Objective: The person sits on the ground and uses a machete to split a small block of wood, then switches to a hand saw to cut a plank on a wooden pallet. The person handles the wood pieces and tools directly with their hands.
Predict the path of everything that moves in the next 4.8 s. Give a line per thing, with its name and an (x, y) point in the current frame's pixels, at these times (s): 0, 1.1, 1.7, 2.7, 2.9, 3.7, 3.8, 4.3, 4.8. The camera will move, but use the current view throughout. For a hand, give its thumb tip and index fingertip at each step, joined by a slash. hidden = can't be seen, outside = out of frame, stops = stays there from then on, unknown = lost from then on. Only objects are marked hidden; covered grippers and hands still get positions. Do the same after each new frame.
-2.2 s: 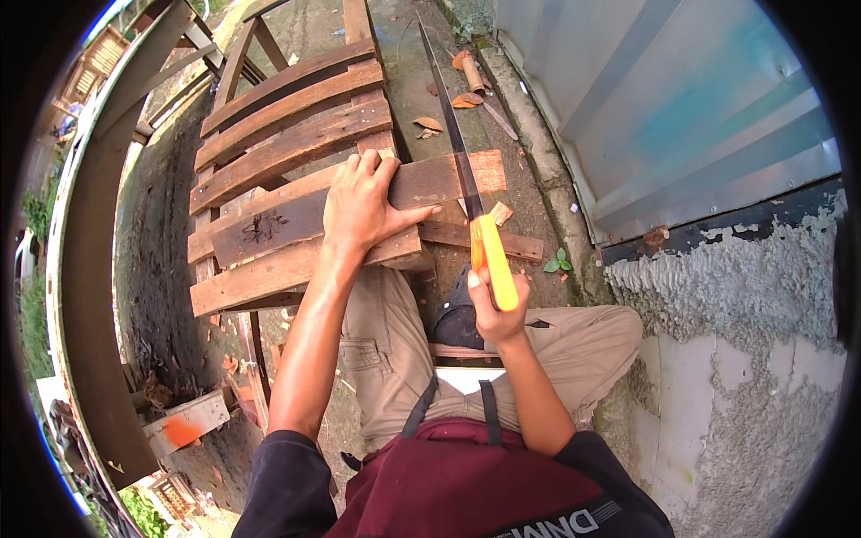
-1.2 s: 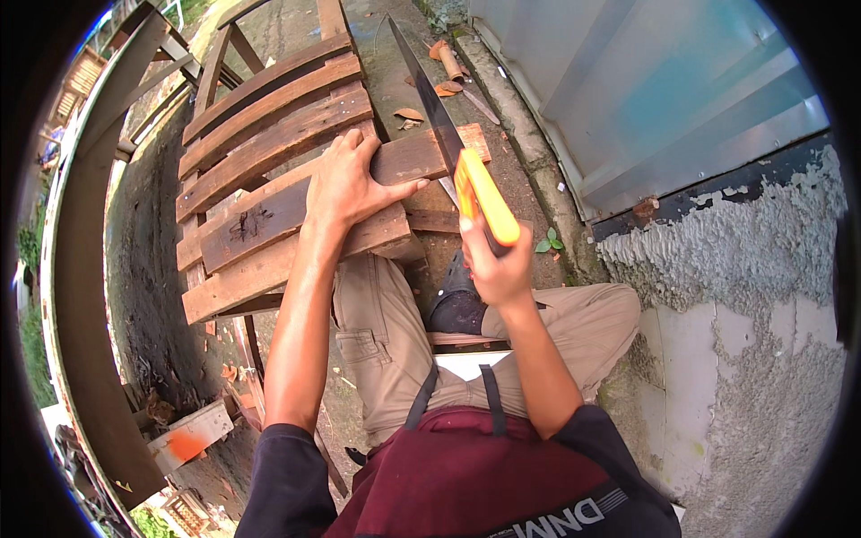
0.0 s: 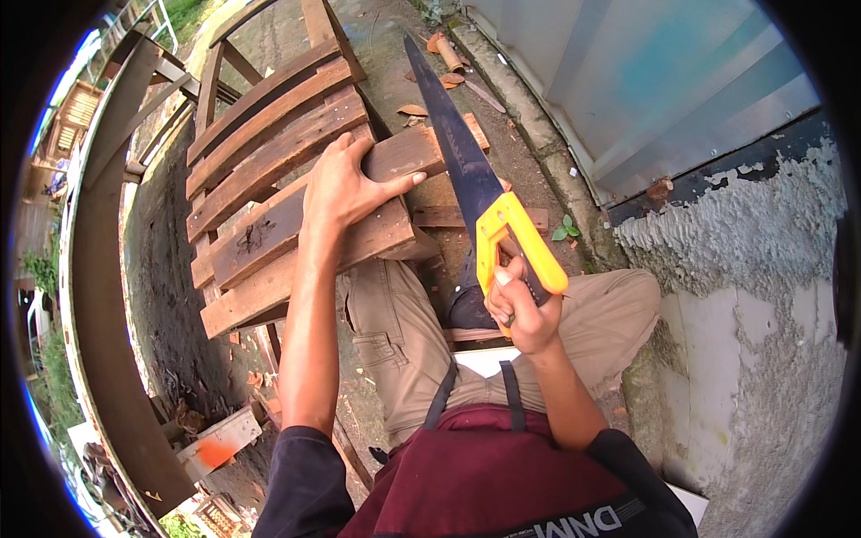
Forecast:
hand saw with yellow handle: (476, 186) (471, 168) (487, 235) (487, 251) (500, 224) (471, 207) (464, 195) (472, 214) (503, 212)
right hand: (495, 275)/(504, 291) (498, 253)/(509, 274) (517, 333)/(525, 350) (515, 365)/(520, 369) (525, 352)/(529, 344) (490, 293)/(499, 297) (485, 275)/(490, 279) (504, 305)/(506, 309) (534, 306)/(534, 304)

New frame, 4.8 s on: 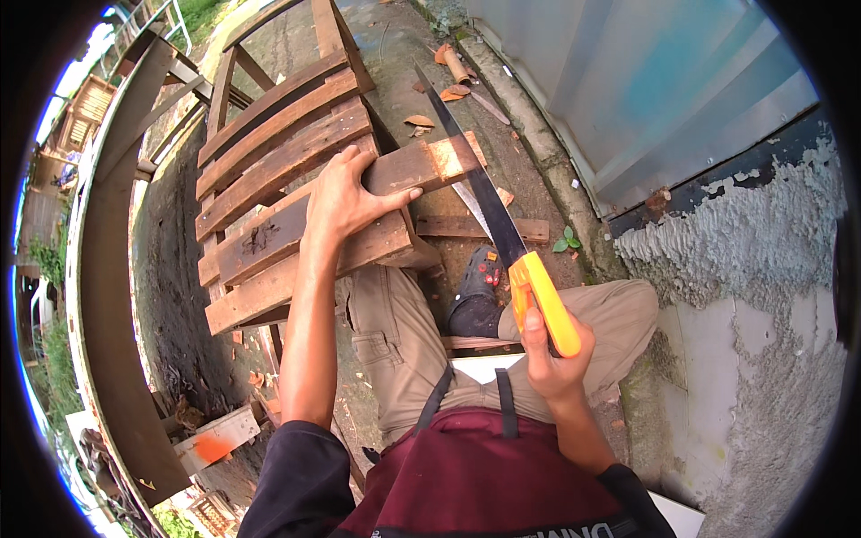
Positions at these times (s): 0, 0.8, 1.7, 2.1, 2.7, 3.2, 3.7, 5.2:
hand saw with yellow handle: (496, 222) (464, 238) (473, 258) (450, 181) (471, 254) (473, 219) (466, 218) (488, 286)
left hand: (411, 196)/(369, 159) (418, 200)/(376, 158) (420, 202)/(378, 163) (414, 194)/(373, 156) (377, 144)/(354, 147) (364, 150)/(348, 165) (364, 147)/(348, 166) (361, 156)/(343, 175)
right hand: (523, 314)/(525, 312) (492, 338)/(496, 340) (494, 357)/(495, 353) (467, 254)/(471, 263) (483, 346)/(491, 357) (488, 308)/(492, 319) (480, 307)/(487, 319) (507, 398)/(507, 399)

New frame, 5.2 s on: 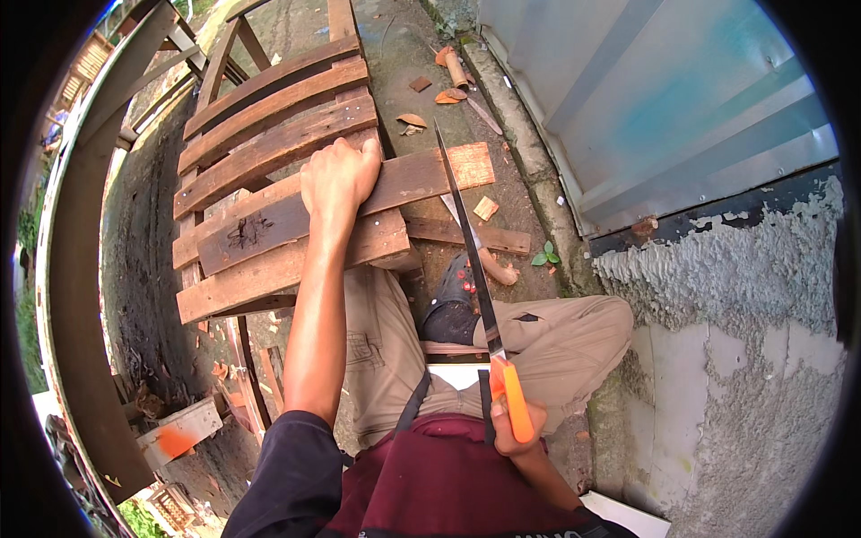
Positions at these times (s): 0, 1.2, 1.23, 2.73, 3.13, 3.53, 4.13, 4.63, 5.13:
hand saw with yellow handle: (482, 293) (471, 188) (466, 163) (479, 266) (471, 277) (458, 160) (458, 201) (456, 153) (460, 199)
left hand: (367, 145)/(343, 161) (380, 139)/(356, 158) (380, 137)/(356, 156) (374, 139)/(348, 155) (368, 141)/(343, 153) (369, 132)/(343, 144) (365, 132)/(340, 147) (372, 126)/(347, 140) (383, 141)/(345, 140)
right hand: (493, 405)/(493, 407) (484, 319)/(486, 333) (484, 293)/(485, 306) (498, 369)/(493, 356) (480, 371)/(483, 375) (464, 275)/(467, 282) (464, 304)/(466, 309) (467, 228)/(472, 247) (460, 291)/(466, 294)

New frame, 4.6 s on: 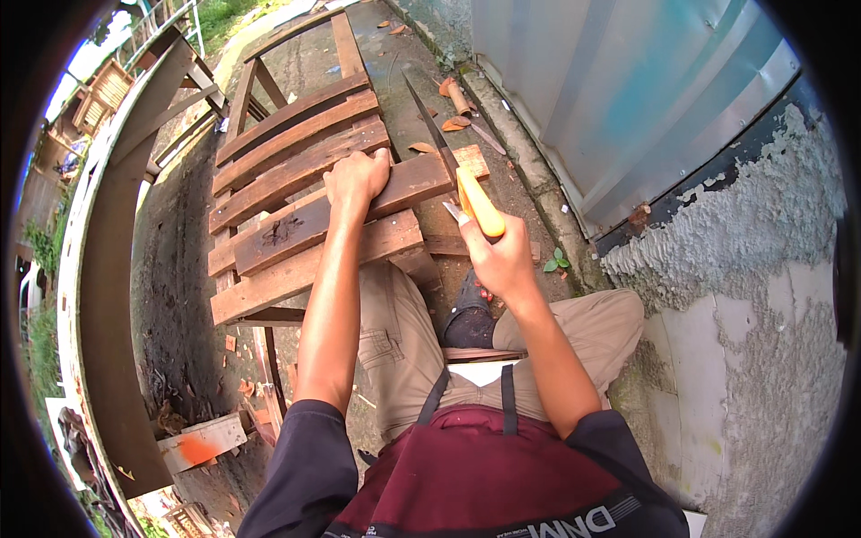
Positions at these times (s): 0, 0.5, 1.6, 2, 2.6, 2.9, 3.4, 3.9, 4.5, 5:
hand saw with yellow handle: (448, 161) (458, 202) (457, 168) (483, 282) (474, 256) (456, 209) (453, 183) (452, 174) (456, 201) (453, 205)
left hand: (381, 152)/(361, 167) (392, 164)/(359, 167) (404, 159)/(376, 175) (401, 164)/(374, 180) (399, 165)/(375, 176) (401, 163)/(378, 178) (402, 162)/(377, 173) (399, 162)/(377, 175) (395, 163)/(370, 175) (393, 162)/(368, 175)
right hand: (464, 221)/(471, 239) (465, 280)/(472, 284) (471, 249)/(475, 262) (499, 374)/(499, 375) (492, 334)/(493, 343) (473, 291)/(476, 300) (467, 267)/(470, 277) (467, 252)/(473, 265) (468, 283)/(469, 285) (467, 292)/(469, 293)

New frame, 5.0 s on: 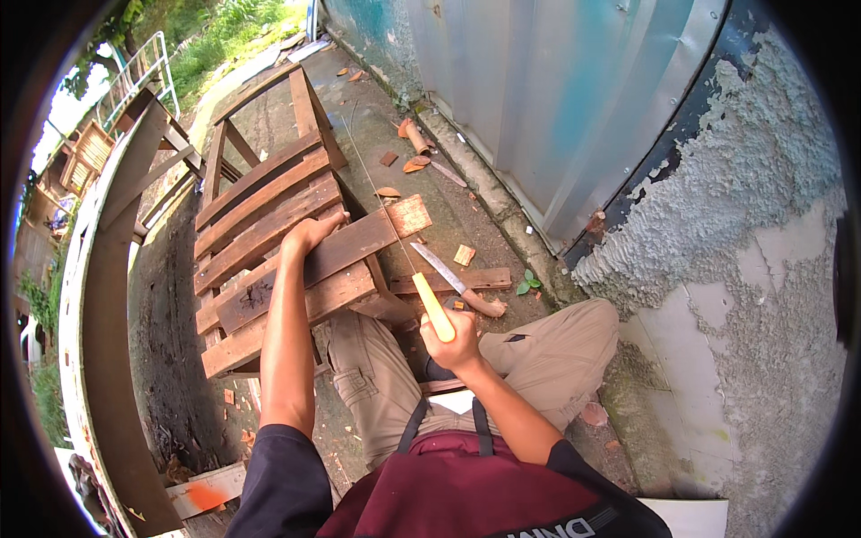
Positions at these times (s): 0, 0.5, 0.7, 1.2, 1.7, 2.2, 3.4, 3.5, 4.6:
hand saw with yellow handle: (402, 247) (400, 227) (444, 310) (435, 294) (415, 260) (412, 254) (427, 323) (427, 332) (453, 324)
left hand: (350, 214)/(333, 228) (355, 212)/(338, 228) (352, 220)/(335, 235) (356, 216)/(338, 231) (355, 217)/(336, 231) (350, 219)/(334, 232) (337, 223)/(315, 238) (338, 224)/(316, 240) (352, 220)/(331, 232)
right hand: (427, 326)/(430, 326) (424, 312)/(429, 314) (470, 390)/(470, 390) (461, 374)/(467, 382) (441, 340)/(446, 345) (436, 338)/(439, 339) (459, 403)/(460, 400) (468, 410)/(466, 408) (479, 398)/(483, 400)

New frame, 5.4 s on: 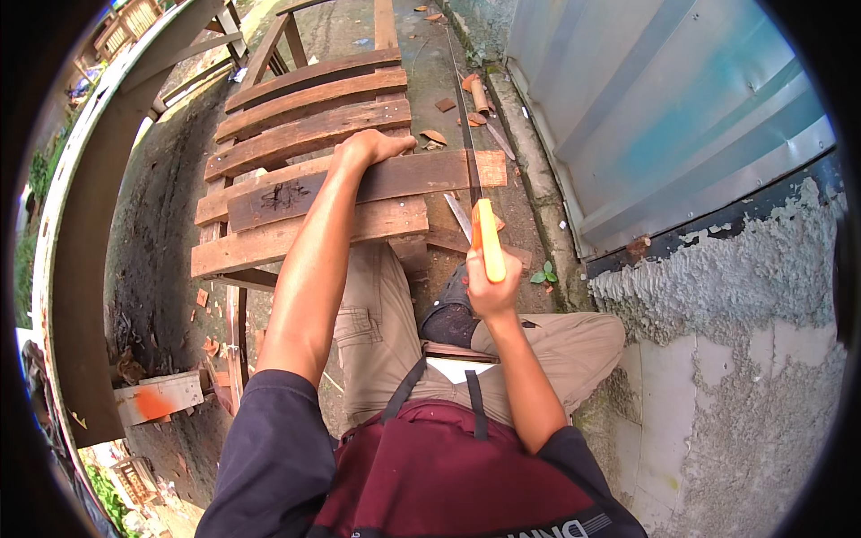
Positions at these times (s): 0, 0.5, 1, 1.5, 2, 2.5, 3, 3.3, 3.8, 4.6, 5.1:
hand saw with yellow handle: (474, 175) (473, 166) (477, 153) (473, 158) (485, 213) (481, 256) (481, 286) (469, 197) (463, 171) (465, 279) (462, 294)
left hand: (413, 145)/(383, 151) (417, 142)/(386, 147) (418, 142)/(387, 147) (415, 144)/(385, 151) (415, 145)/(384, 148) (413, 150)/(384, 156) (406, 151)/(377, 157) (411, 149)/(377, 158) (403, 146)/(371, 157) (391, 150)/(360, 162) (393, 152)/(359, 163)
right hand: (474, 266)/(477, 282) (476, 254)/(477, 267) (474, 239)/(475, 253) (477, 248)/(478, 262) (482, 304)/(483, 312) (485, 342)/(486, 348) (487, 364)/(486, 369) (465, 282)/(470, 292) (459, 257)/(463, 266) (475, 380)/(478, 375) (476, 392)/(478, 385)

